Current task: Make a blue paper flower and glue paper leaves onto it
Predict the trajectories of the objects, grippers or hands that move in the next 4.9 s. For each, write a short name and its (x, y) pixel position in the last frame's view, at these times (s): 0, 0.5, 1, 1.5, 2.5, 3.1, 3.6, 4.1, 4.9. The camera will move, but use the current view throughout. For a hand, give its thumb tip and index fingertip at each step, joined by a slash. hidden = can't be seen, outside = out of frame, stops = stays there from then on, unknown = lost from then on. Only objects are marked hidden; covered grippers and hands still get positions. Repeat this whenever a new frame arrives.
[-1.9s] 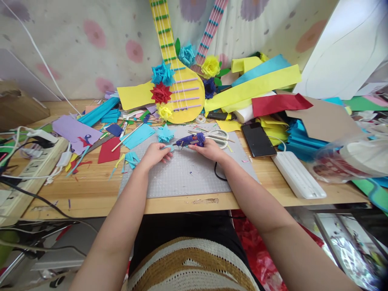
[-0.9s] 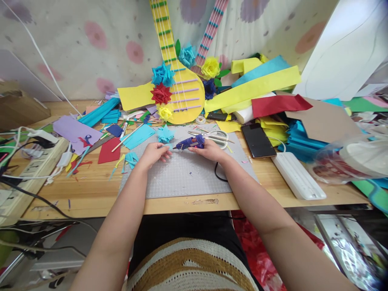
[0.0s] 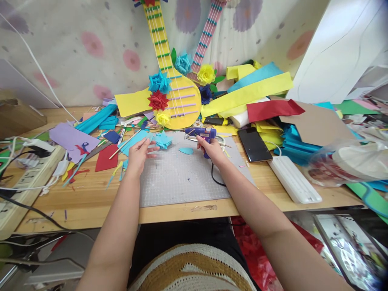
light blue paper petal: (152, 139) (155, 129) (154, 137) (156, 139) (159, 143) (159, 142) (158, 144) hidden hidden
left hand: (150, 139)/(151, 139) (154, 128)/(156, 130) (153, 138)/(154, 137) (155, 145)/(156, 142) (159, 145)/(154, 141) (161, 142)/(152, 143) (160, 145)/(149, 145) (149, 140)/(141, 139) (157, 151)/(157, 137)

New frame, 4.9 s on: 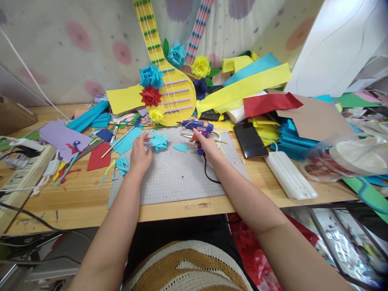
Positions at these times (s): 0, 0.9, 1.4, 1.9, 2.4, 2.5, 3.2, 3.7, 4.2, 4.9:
left hand: (150, 149)/(150, 134) (153, 154)/(153, 132) (154, 154)/(155, 133) (156, 156)/(160, 134) (168, 148)/(152, 125) (166, 148)/(152, 123) (154, 139)/(140, 129) (179, 146)/(181, 139) (179, 147)/(179, 145) (175, 139)/(173, 137)

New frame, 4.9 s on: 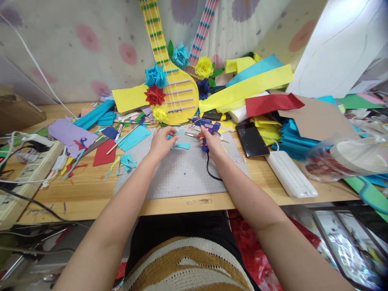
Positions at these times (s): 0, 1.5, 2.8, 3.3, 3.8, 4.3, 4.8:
dark blue hot glue gun: (207, 124) (184, 144) (183, 145) (189, 138) (198, 128) stops
light blue paper petal: (178, 134) (162, 154) (162, 154) (159, 151) (154, 139) (159, 140) (159, 142)
left hand: (178, 137)/(176, 135) (163, 156)/(158, 160) (163, 156)/(158, 160) (161, 154)/(158, 157) (153, 142)/(155, 143) (158, 142)/(158, 146) (155, 145)/(161, 145)
right hand: (201, 125)/(200, 134) (182, 151)/(184, 152) (182, 152)/(183, 152) (187, 145)/(194, 152) (196, 132)/(200, 142) stops

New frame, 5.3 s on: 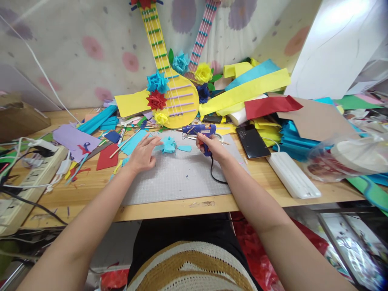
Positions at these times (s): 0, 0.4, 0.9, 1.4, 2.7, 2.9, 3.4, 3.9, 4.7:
dark blue hot glue gun: (201, 129) (201, 129) (201, 129) (209, 127) (204, 127) (194, 136) (188, 144) (187, 145) (189, 142)
light blue paper petal: hidden hidden hidden hidden (157, 137) (165, 150) stops
left hand: (151, 157)/(162, 139) (153, 157)/(166, 140) (154, 156)/(166, 139) (186, 147)/(186, 142) (162, 140)/(158, 139) (167, 152)/(162, 153) stops
right hand: (198, 133)/(201, 144) (199, 133)/(202, 143) (198, 130)/(201, 142) (203, 127)/(204, 135) (200, 131)/(198, 141) (192, 141)/(194, 151) (185, 151)/(191, 154) (185, 153)/(188, 151) (187, 149)/(193, 152)

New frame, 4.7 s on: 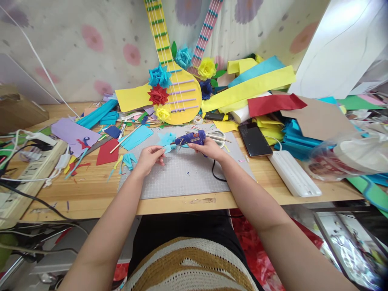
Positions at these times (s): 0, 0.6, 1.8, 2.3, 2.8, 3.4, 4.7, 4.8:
dark blue hot glue gun: (191, 138) (198, 130) (201, 129) (200, 129) (200, 129) (205, 125) (211, 123) (211, 124)
light blue paper petal: (167, 149) (162, 141) hidden hidden hidden hidden hidden hidden
left hand: (167, 149)/(164, 151) (159, 141)/(162, 140) (164, 152)/(167, 143) (157, 155)/(169, 138) (161, 151)/(168, 133) (167, 146)/(175, 127) (181, 143)/(188, 140) (182, 142)/(188, 140)
right hand: (189, 145)/(195, 149) (195, 136)/(201, 146) (196, 134)/(201, 144) (196, 134)/(201, 144) (196, 134)/(201, 143) (200, 128)/(202, 139) (205, 125)/(204, 135) (205, 125)/(204, 135)

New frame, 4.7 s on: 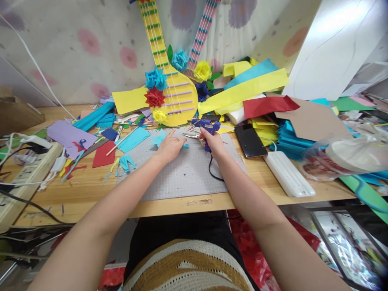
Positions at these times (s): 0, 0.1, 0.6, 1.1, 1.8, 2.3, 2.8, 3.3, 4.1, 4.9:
dark blue hot glue gun: (207, 125) (207, 125) (207, 126) (207, 127) (205, 127) (190, 140) (205, 123) (197, 130) (193, 138) (190, 139)
light blue paper petal: (186, 145) (185, 146) (184, 142) (189, 146) (185, 144) (163, 146) (183, 151) (181, 152) (166, 143) (166, 144)
light blue paper petal: hidden hidden (185, 144) (190, 147) (186, 145) (164, 147) (183, 153) stops
left hand: (178, 145)/(185, 141) (179, 144)/(185, 142) (178, 142)/(181, 138) (186, 149)/(187, 149) (179, 144)/(178, 139) (163, 146)/(159, 143) (177, 155)/(180, 151) (182, 153)/(182, 148) (167, 146)/(163, 145) (168, 147)/(166, 147)
right hand: (201, 127)/(201, 136) (201, 127)/(201, 136) (200, 128)/(200, 138) (200, 128)/(200, 137) (198, 129)/(197, 138) (186, 147)/(191, 150) (202, 126)/(197, 136) (192, 132)/(195, 138) (190, 144)/(196, 150) (188, 145)/(196, 151)

